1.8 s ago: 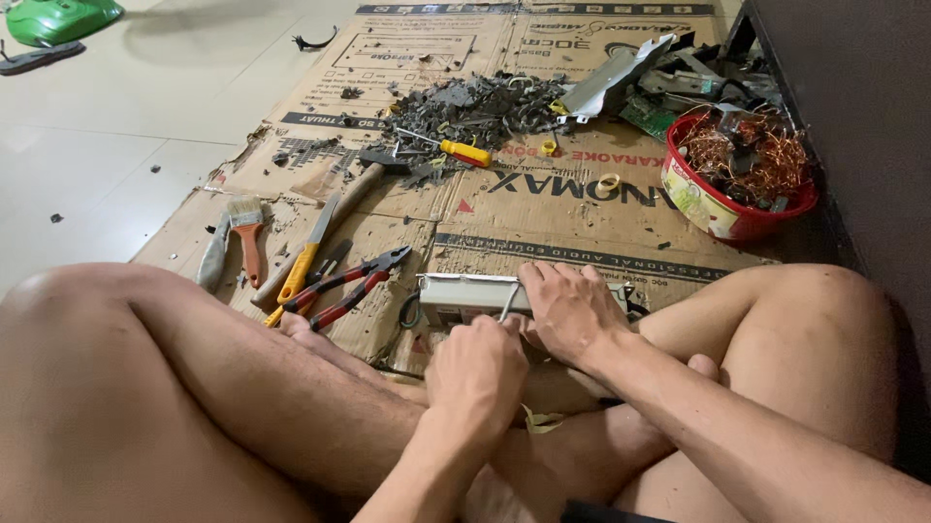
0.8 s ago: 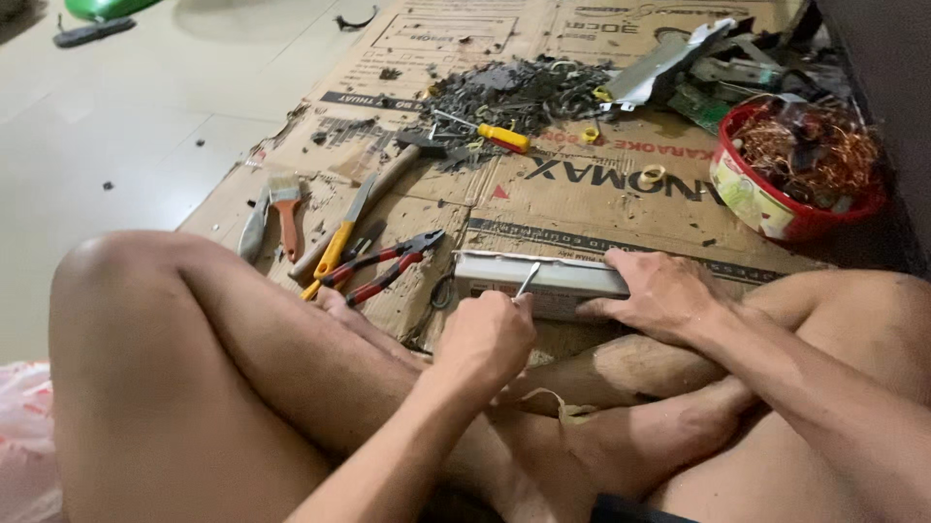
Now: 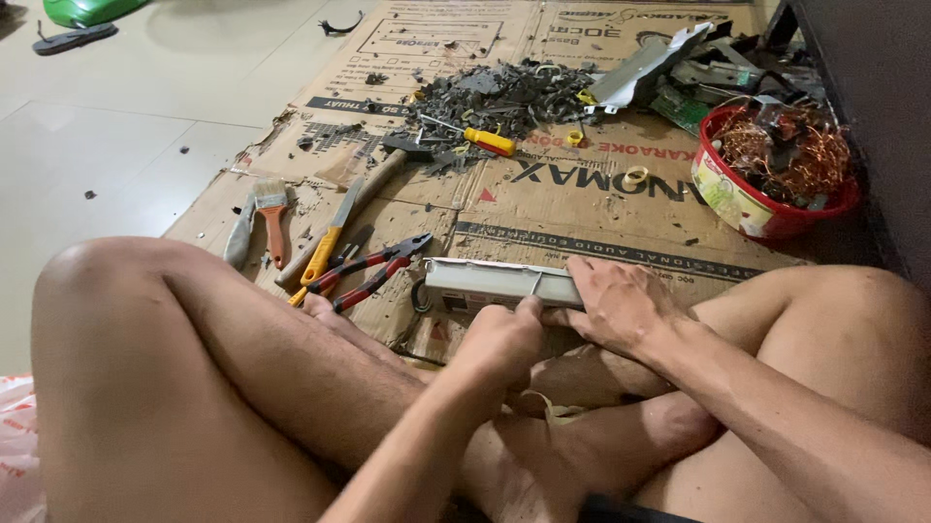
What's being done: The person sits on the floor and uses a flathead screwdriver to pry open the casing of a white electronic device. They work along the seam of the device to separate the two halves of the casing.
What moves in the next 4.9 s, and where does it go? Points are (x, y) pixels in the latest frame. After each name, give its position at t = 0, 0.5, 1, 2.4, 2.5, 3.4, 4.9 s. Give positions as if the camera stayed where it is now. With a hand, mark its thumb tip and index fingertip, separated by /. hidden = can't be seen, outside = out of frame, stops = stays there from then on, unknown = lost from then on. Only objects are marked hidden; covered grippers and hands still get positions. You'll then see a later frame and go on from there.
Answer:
flathead screwdriver: (534, 292) (520, 297) (521, 296) (540, 293) (540, 289) (553, 289) (559, 284)
left hand: (549, 310)/(540, 351) (522, 303)/(507, 338) (524, 302)/(509, 338) (555, 305)/(549, 346) (539, 297)/(555, 333) (558, 302)/(558, 337) (554, 291)/(569, 326)

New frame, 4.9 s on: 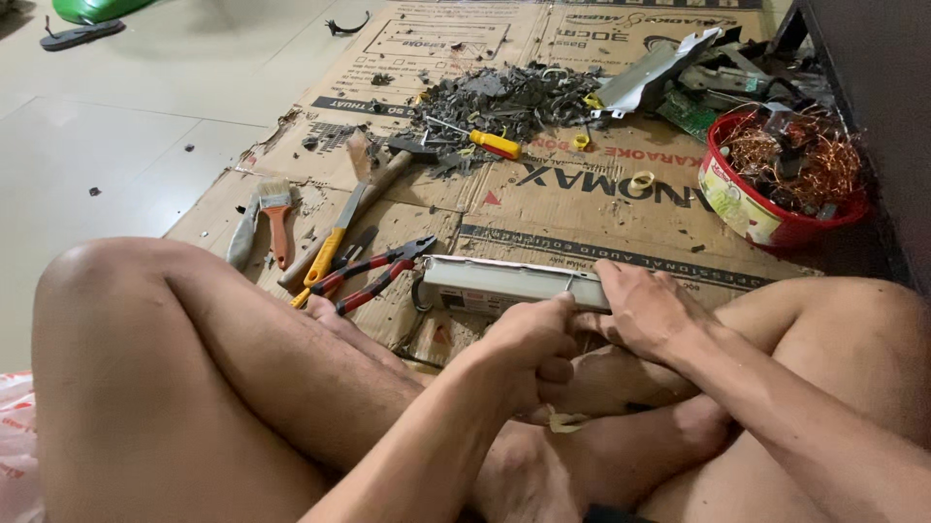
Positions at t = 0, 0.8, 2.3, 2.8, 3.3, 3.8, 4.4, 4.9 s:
flathead screwdriver: (567, 291) (564, 302) (516, 307) (518, 308) (523, 305) (520, 305) (544, 295) (561, 286)
left hand: (562, 298)/(578, 334) (570, 327)/(549, 358) (532, 313)/(521, 349) (535, 317)/(522, 354) (538, 317)/(522, 356) (536, 313)/(528, 351) (538, 318)/(525, 339) (551, 310)/(536, 326)
right hand: (578, 322)/(600, 284) (573, 320)/(602, 290) (563, 269)/(575, 292) (556, 308)/(587, 281) (563, 303)/(591, 282) (577, 264)/(591, 286) (568, 308)/(598, 285) (583, 312)/(595, 285)

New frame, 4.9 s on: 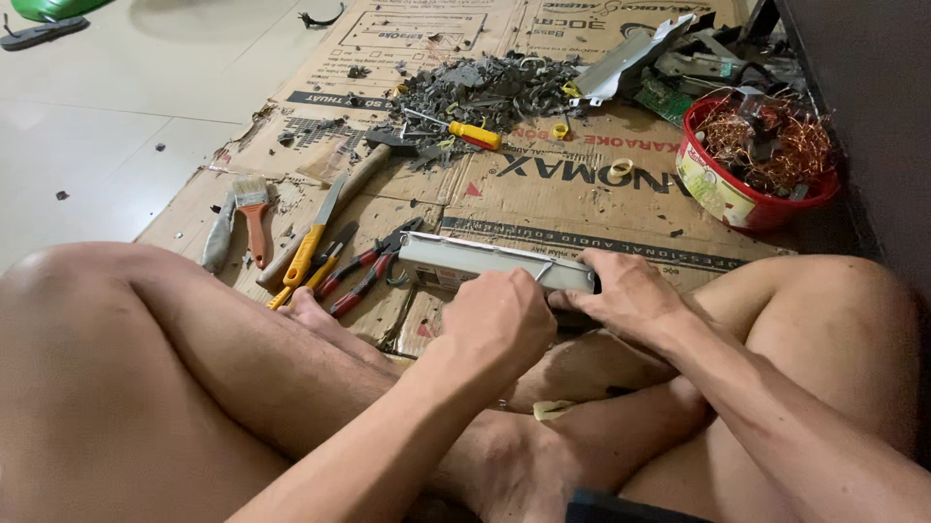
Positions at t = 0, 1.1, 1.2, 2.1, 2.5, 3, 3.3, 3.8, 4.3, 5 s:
flathead screwdriver: (540, 275) (558, 277) (556, 277) (546, 280) (551, 278) (550, 285) (551, 284) (555, 283) (557, 288) (571, 279)
left hand: (531, 298)/(517, 315) (537, 312)/(529, 323) (550, 321)/(536, 326) (547, 293)/(537, 331) (549, 310)/(539, 329) (552, 302)/(537, 334) (550, 302)/(535, 331) (562, 300)/(541, 333) (556, 311)/(537, 333) (581, 312)/(557, 328)
right hand: (563, 300)/(575, 273) (569, 299)/(576, 277) (570, 295)/(577, 272) (567, 301)/(573, 272) (567, 299)/(576, 269) (563, 297)/(574, 269) (564, 300)/(572, 270) (560, 300)/(570, 272) (565, 305)/(590, 268) (590, 305)/(586, 272)

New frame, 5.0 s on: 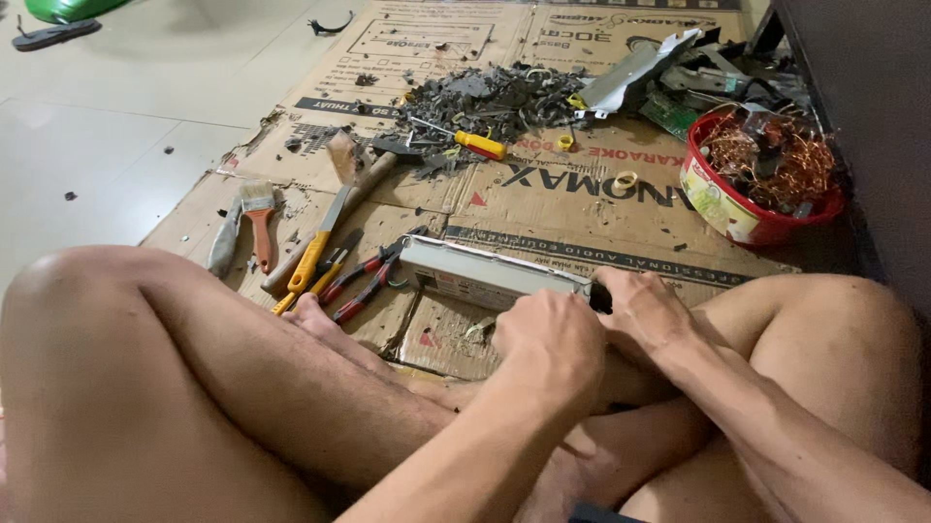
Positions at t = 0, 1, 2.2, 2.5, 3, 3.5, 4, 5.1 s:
flathead screwdriver: (576, 291) (573, 292) (557, 293) (541, 332) (556, 302) (519, 339) (531, 321) (559, 295)
yellowish tape strip: (555, 424) (555, 424) (555, 424) (555, 424) (555, 424) (535, 412) (521, 405) (555, 166)
left hand: (585, 325)/(560, 339) (595, 312)/(579, 335) (555, 307)/(532, 336) (560, 304)/(567, 324) (557, 304)/(545, 345) (538, 385)/(505, 377) (522, 379)/(513, 378) (546, 310)/(528, 334)
right hand: (594, 316)/(591, 283) (582, 316)/(591, 284) (565, 316)/(589, 286) (556, 316)/(589, 301) (563, 322)/(587, 290) (555, 317)/(581, 283) (549, 312)/(580, 287) (564, 295)/(576, 283)

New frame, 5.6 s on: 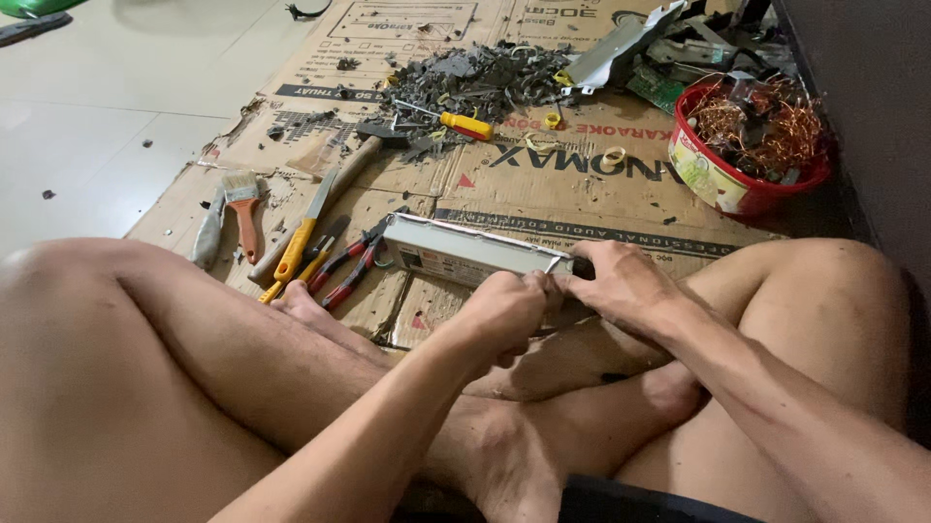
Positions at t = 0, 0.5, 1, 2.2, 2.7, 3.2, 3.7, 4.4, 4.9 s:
white electronic device: (480, 251) (498, 252) (509, 234) (496, 221) (498, 229) (499, 241) (498, 235) (498, 227) (497, 226)
flathead screwdriver: (550, 269) (469, 210) (482, 202) (464, 265) (472, 280) (458, 214) (417, 179) (483, 279) (491, 274)
left hand: (532, 275)/(544, 318) (456, 266)/(440, 231) (462, 258)/(453, 229) (510, 280)/(470, 308) (503, 299)/(479, 317) (479, 234)/(470, 248) (456, 181)/(417, 230) (513, 304)/(474, 285) (503, 289)/(484, 299)
right hand: (549, 276)/(564, 256) (559, 277)/(568, 242) (534, 242)/(559, 254) (481, 248)/(524, 193) (476, 239)/(523, 208) (493, 168)/(506, 165) (465, 21)/(447, 13) (489, 219)/(510, 248) (494, 218)/(514, 245)

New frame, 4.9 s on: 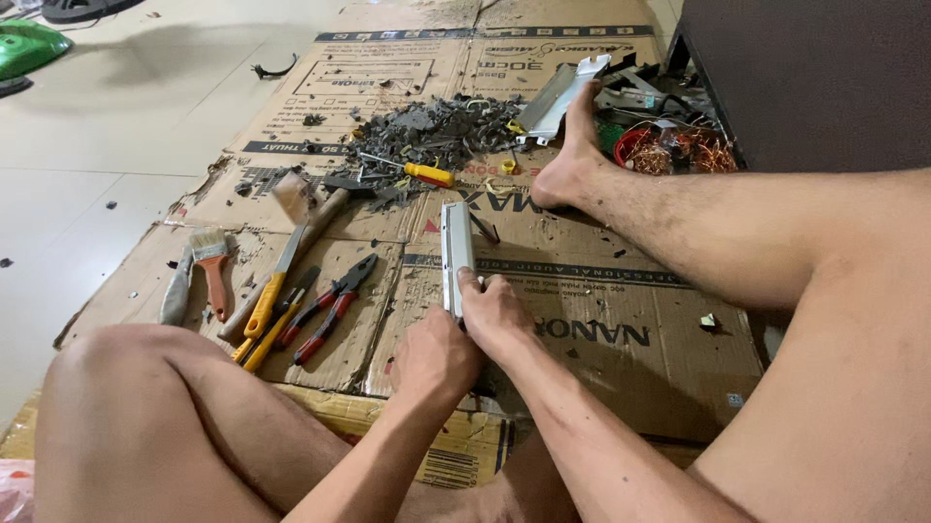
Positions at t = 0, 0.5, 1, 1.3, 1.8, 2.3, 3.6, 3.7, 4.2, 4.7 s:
white electronic device: (461, 276) (464, 322) (478, 354) (476, 356) (476, 368) (472, 365) (465, 385) (468, 379) (445, 386) (439, 386)
flathead screwdriver: (458, 323) (466, 375) (425, 346) (425, 262) (452, 245) hidden (416, 274) (420, 268) hidden hidden
left hand: (469, 337)/(453, 346) (488, 403)/(453, 411) (426, 349)/(412, 365) (426, 287)/(408, 298) (432, 256)/(432, 270) (438, 252)/(429, 265) (412, 281)/(427, 293) (414, 283)/(425, 295) (391, 281)/(391, 299) (379, 290)/(388, 298)
right hand: (457, 270)/(480, 291) (462, 292)/(478, 310) (444, 322)/(488, 306) (443, 293)/(488, 289) (454, 305)/(487, 283) (447, 316)/(478, 288) (436, 327)/(467, 296) (436, 325)/(466, 293) (420, 342)/(453, 290) (408, 334)/(446, 285)

